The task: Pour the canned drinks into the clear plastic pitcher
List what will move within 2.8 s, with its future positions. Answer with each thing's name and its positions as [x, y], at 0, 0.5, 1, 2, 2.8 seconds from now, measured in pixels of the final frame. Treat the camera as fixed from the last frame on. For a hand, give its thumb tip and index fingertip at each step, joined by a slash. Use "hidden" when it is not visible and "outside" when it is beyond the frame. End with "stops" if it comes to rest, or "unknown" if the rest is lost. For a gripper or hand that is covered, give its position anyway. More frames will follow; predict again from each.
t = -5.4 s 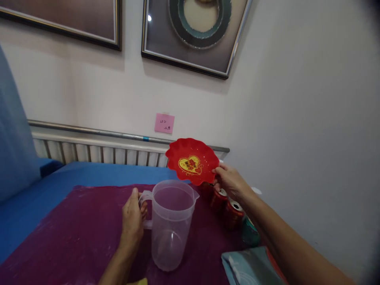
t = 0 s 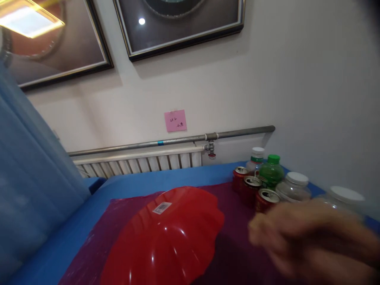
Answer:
clear plastic pitcher: hidden hidden [188, 262] [192, 234] [187, 234]
red scalloped plastic dish: hidden [169, 259] [187, 221] [201, 187] [194, 195]

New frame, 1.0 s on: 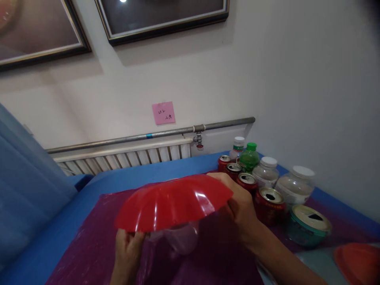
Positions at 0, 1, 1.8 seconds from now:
clear plastic pitcher: [177, 240] [180, 216] [176, 217]
red scalloped plastic dish: [173, 203] [187, 173] [181, 180]
left hand: [138, 212]/[139, 208] [147, 208]/[151, 210] [140, 210]/[146, 209]
right hand: [215, 186]/[205, 187] [220, 172]/[223, 188] [218, 179]/[215, 192]

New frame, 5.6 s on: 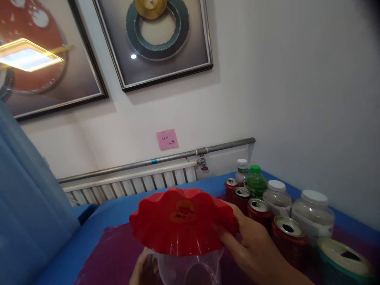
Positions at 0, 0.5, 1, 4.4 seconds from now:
right hand: [220, 222]/[206, 204] [219, 221]/[207, 204] [216, 222]/[206, 206] [215, 230]/[203, 212]

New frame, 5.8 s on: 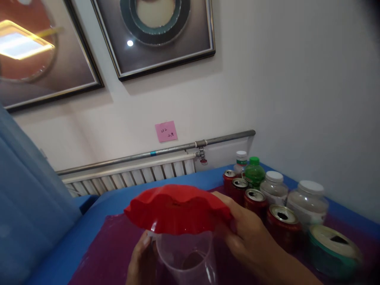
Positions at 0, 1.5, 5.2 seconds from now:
clear plastic pitcher: [187, 258] [190, 269] [177, 259]
red scalloped plastic dish: [178, 210] [180, 223] [212, 226]
red drink can: [282, 227] [282, 227] [270, 223]
left hand: [150, 234]/[158, 223] [150, 237]/[153, 235] [135, 235]/[140, 233]
right hand: [213, 214]/[202, 199] [221, 213]/[210, 196] [262, 218]/[256, 209]

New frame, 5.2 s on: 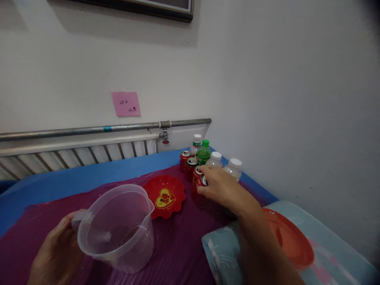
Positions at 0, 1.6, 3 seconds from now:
clear plastic pitcher: [121, 231] [87, 263] [87, 263]
red drink can: [205, 188] [79, 249] [55, 224]
left hand: [68, 219]/[78, 215] [87, 265]/[48, 232] [41, 239]/[19, 208]
right hand: [202, 185]/[199, 179] [133, 283]/[139, 209] [142, 202]/[138, 186]

